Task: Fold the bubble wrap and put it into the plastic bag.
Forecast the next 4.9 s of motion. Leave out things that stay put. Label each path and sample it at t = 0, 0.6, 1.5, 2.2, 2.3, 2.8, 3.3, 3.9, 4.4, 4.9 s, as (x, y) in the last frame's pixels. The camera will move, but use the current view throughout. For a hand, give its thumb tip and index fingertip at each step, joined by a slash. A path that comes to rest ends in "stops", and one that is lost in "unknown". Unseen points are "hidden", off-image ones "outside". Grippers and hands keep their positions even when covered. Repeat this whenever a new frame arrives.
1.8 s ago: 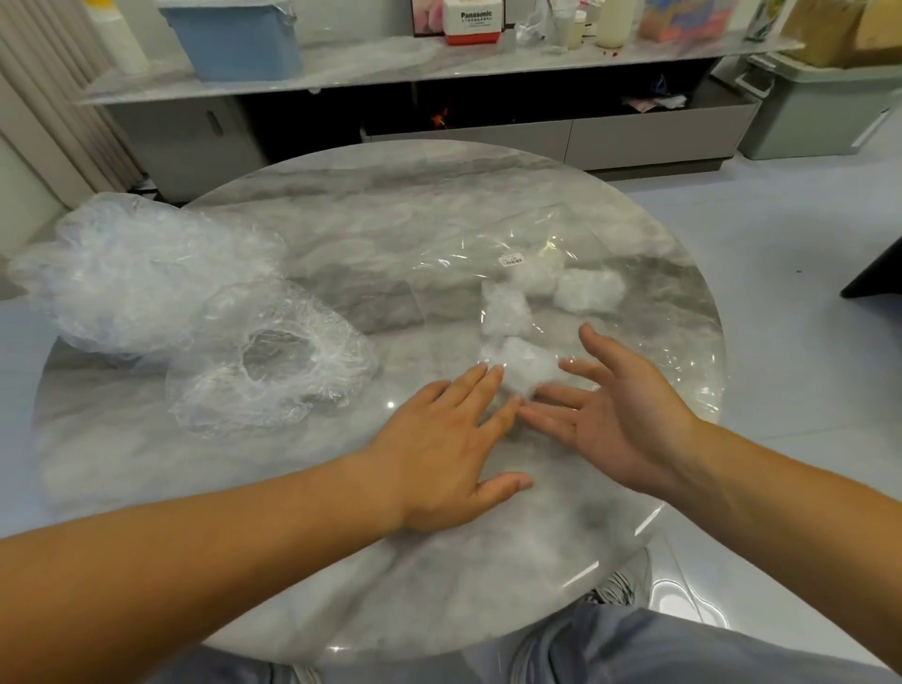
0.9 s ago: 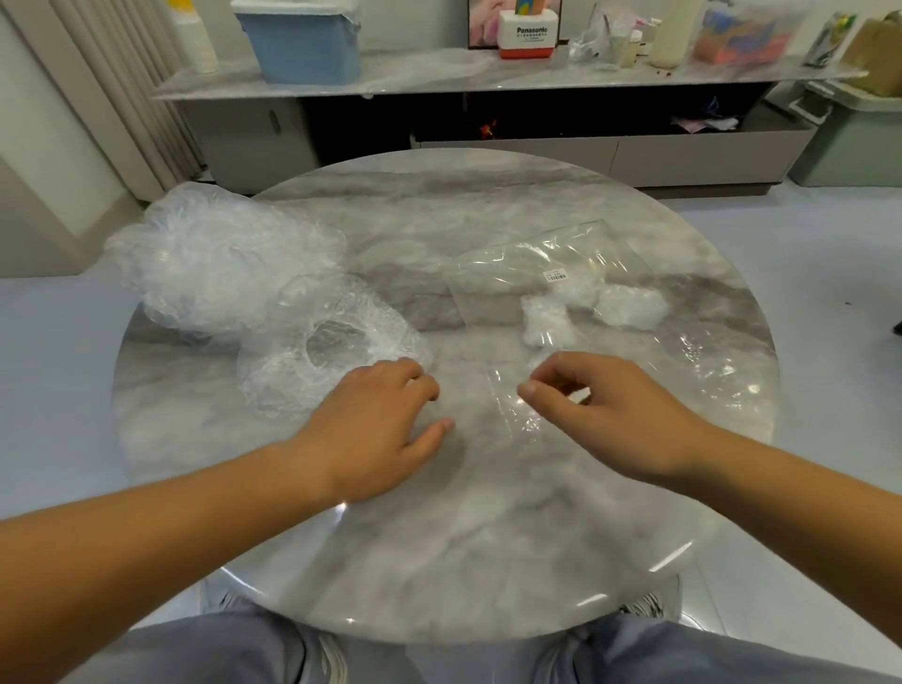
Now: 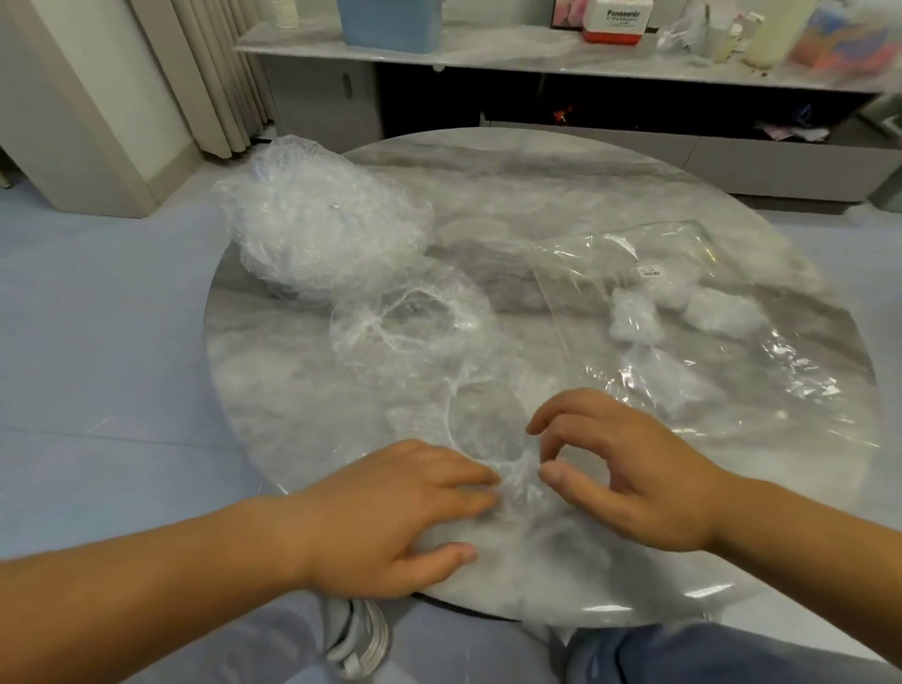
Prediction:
clear crinkled plastic cap: (482, 430) (493, 453) (496, 437) (497, 432) (496, 434) (502, 444) (489, 441) (473, 444) (469, 439) (451, 432)
left hand: (476, 544)/(503, 493) (465, 507)/(467, 504) (468, 439)/(449, 453) (468, 415)/(442, 403) (471, 403)/(446, 381) (478, 352)/(478, 389) (455, 412)/(449, 430) (469, 446)/(438, 439) (457, 436)/(415, 399) (441, 427)/(412, 407)
right hand: (541, 456)/(544, 466) (522, 560)/(516, 506) (534, 423)/(549, 458) (521, 413)/(548, 387) (520, 397)/(545, 373) (532, 377)/(528, 392) (540, 444)/(547, 477) (486, 458)/(488, 453) (499, 493)/(488, 473) (500, 530)/(476, 442)

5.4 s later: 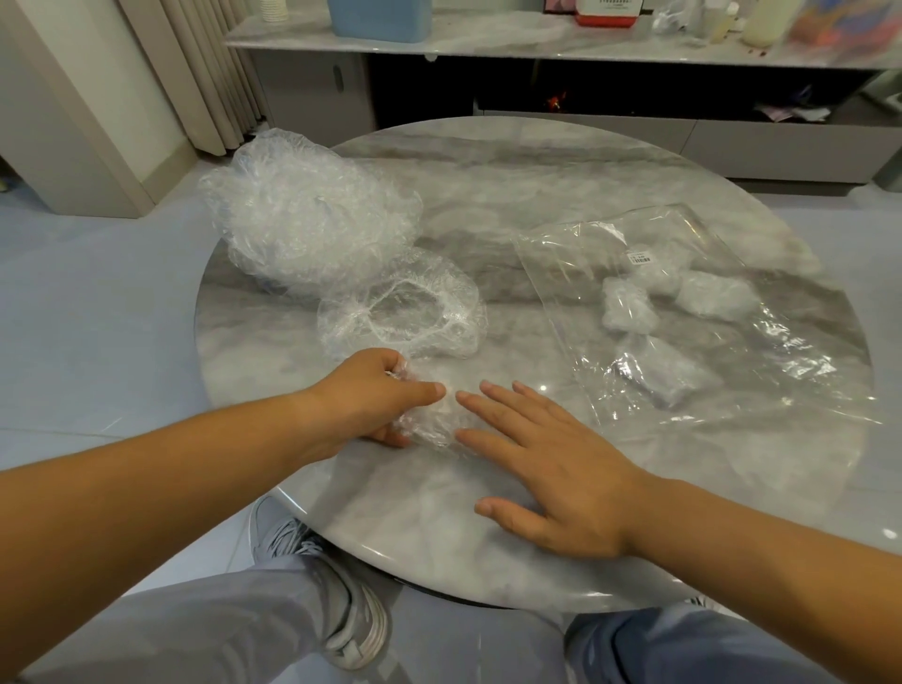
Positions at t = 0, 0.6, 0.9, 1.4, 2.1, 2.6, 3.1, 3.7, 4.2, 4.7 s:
clear crinkled plastic cap: (440, 416) (451, 429) (492, 447) (536, 462) (535, 476) (503, 463) (470, 455) (471, 454) (545, 409) (695, 316)
left hand: (449, 391)/(425, 390) (461, 365)/(440, 377) (465, 354)/(476, 404) (498, 472)/(499, 470) (491, 525)/(518, 471) (490, 538)/(522, 466) (496, 415)/(489, 403) (493, 426)/(480, 424) (539, 365)/(525, 374) (661, 320)/(648, 332)
right hand: (474, 496)/(455, 426) (470, 508)/(455, 450) (524, 468)/(517, 443) (559, 384)/(537, 430) (522, 432)/(578, 456) (536, 380)/(499, 430) (481, 532)/(465, 466) (489, 574)/(468, 474) (600, 377)/(568, 393) (790, 299)/(744, 339)

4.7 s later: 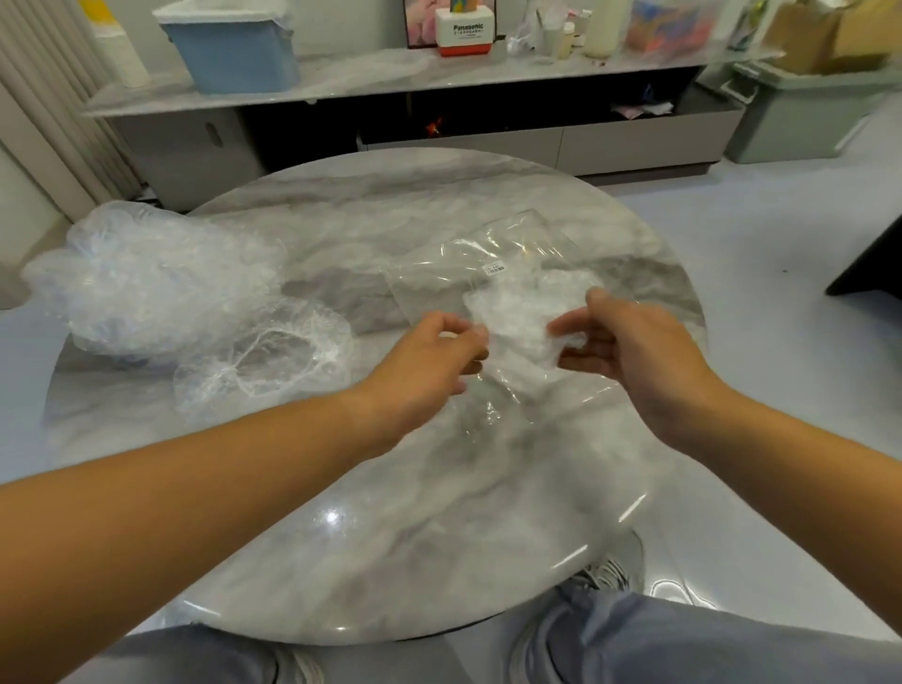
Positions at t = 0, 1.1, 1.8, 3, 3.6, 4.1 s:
clear crinkled plastic cap: (521, 317) (526, 343) (540, 360) stops
clear crinkled plastic cap: (268, 364) (268, 364) (268, 364) (272, 370) (326, 450) (328, 444)
transparent plastic bag: (528, 303) (540, 309) (536, 316) (502, 321) stops
left hand: (484, 328)/(482, 340) (537, 463)/(524, 373) (521, 485)/(517, 416) (249, 451)/(268, 425) (240, 387)/(253, 405) (223, 360)/(260, 406)
right hand: (583, 291)/(551, 333) (587, 309)/(530, 344) (593, 340)/(552, 374) (302, 418)/(323, 409) (369, 516)/(381, 493) (347, 568)/(362, 554)

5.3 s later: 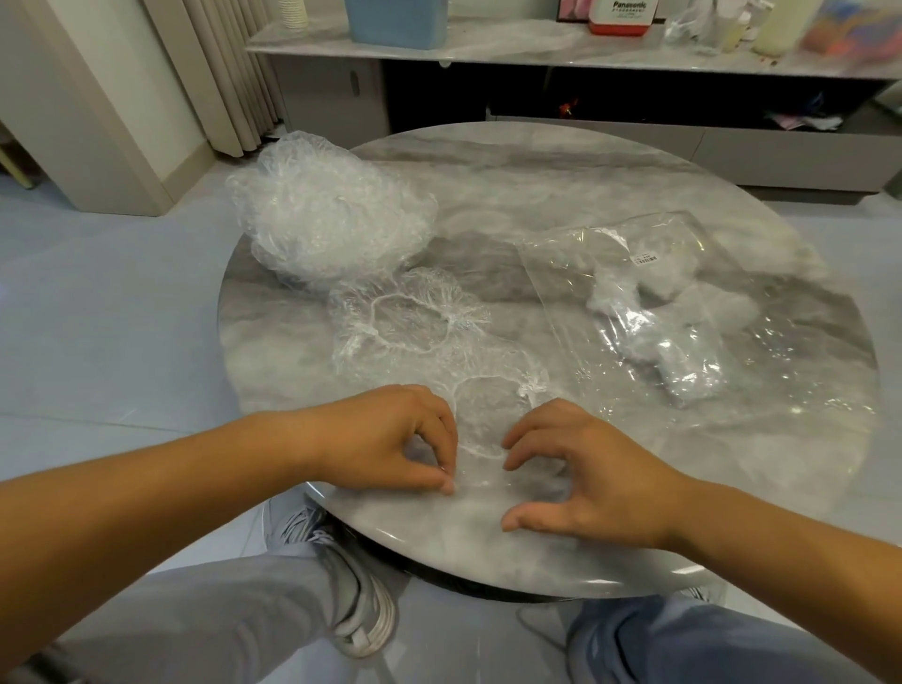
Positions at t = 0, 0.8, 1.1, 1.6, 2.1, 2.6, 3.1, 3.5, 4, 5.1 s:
clear crinkled plastic cap: (486, 423) (490, 422) (493, 424) (494, 435) (502, 435) (520, 433) (484, 439) (464, 440) (486, 435) (531, 447)
left hand: (455, 484)/(455, 478) (480, 391)/(453, 392) (473, 404)/(458, 372) (467, 345)/(474, 395) (468, 354)/(469, 407) (490, 475)/(505, 438) (481, 437)/(479, 457) (457, 417)/(414, 412) (473, 380)/(476, 409) (485, 351)/(506, 411)
right hand: (505, 521)/(505, 474) (522, 427)/(535, 427) (522, 427)/(535, 420) (535, 360)/(540, 353) (541, 378)/(548, 438) (540, 422)/(571, 472) (519, 484)/(500, 444) (515, 512)/(497, 461) (507, 517)/(496, 469) (551, 420)/(580, 418)

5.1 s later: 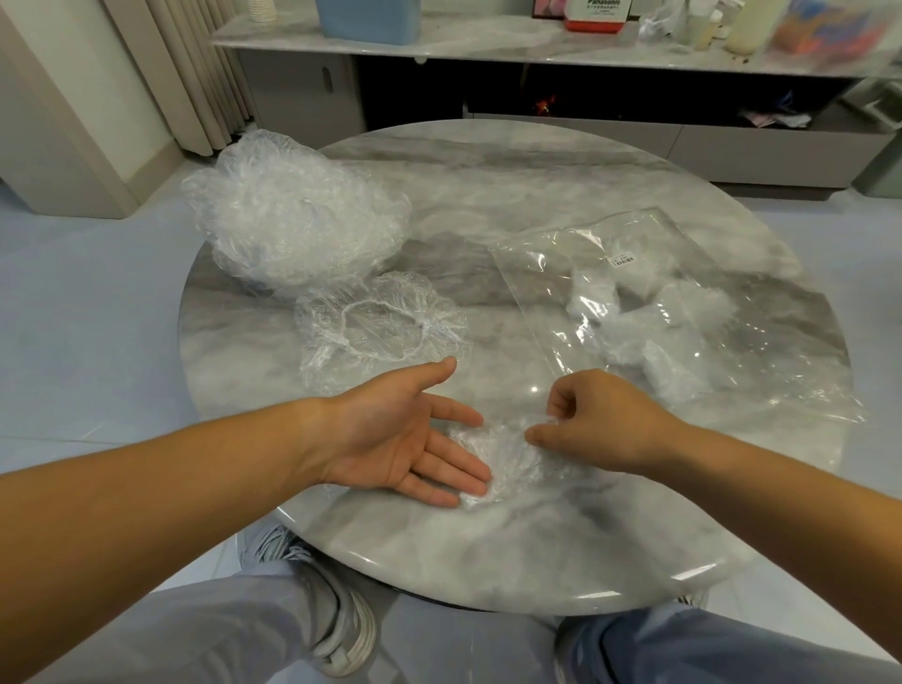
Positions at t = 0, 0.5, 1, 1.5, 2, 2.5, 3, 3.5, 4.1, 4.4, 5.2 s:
clear crinkled plastic cap: (507, 460) (475, 456) (468, 458) (481, 449) (490, 459) (534, 431) (650, 378) (706, 427) (669, 399) (666, 368) hidden
left hand: (458, 361)/(482, 422) (461, 374)/(484, 424) (470, 407)/(489, 436) (468, 444)/(441, 477) (478, 458)/(469, 462) (522, 432)/(517, 418) (641, 363)/(620, 381) (682, 464)/(647, 397) (661, 471)/(645, 380) (644, 485)/(640, 397) (451, 395)/(417, 402)
right hand: (529, 430)/(558, 427) (488, 466)/(469, 476) (468, 528)/(452, 475) (506, 504)/(488, 492) (481, 467)/(506, 437) (536, 437)/(543, 397) (709, 355)/(675, 391) (769, 356)/(716, 441) (711, 334)/(654, 399) (732, 313)/(657, 344) (567, 379)/(535, 420)

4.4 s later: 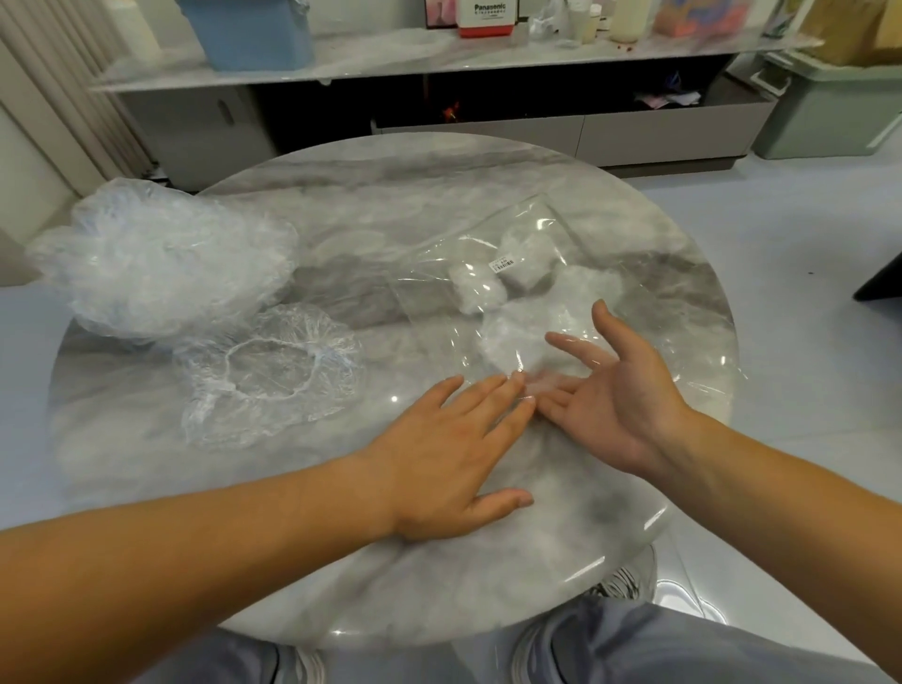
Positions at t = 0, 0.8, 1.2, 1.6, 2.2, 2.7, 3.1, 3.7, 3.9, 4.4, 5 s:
clear crinkled plastic cap: (269, 372) (269, 372) (322, 394) (335, 401) (355, 436) (360, 436) (366, 440) (363, 458) (365, 460) (352, 464) (324, 470)
left hand: (527, 488)/(524, 397) (320, 431)/(305, 439) (292, 533)/(313, 492) (273, 520)/(305, 458) (291, 457)/(277, 451) (297, 461)/(281, 398) (308, 441)/(282, 359) (278, 402)/(289, 442) (292, 437)/(289, 461) (286, 480)/(234, 481) (291, 486)/(256, 443)
right hand: (587, 303)/(536, 341) (399, 402)/(395, 445) (334, 494)/(347, 480) (355, 489)/(362, 471) (359, 452)/(368, 455) (363, 438)/(370, 421) (352, 416)/(372, 389) (362, 446)/(382, 464) (388, 481)/(404, 470) (377, 491)/(403, 479) (345, 565)/(334, 503)

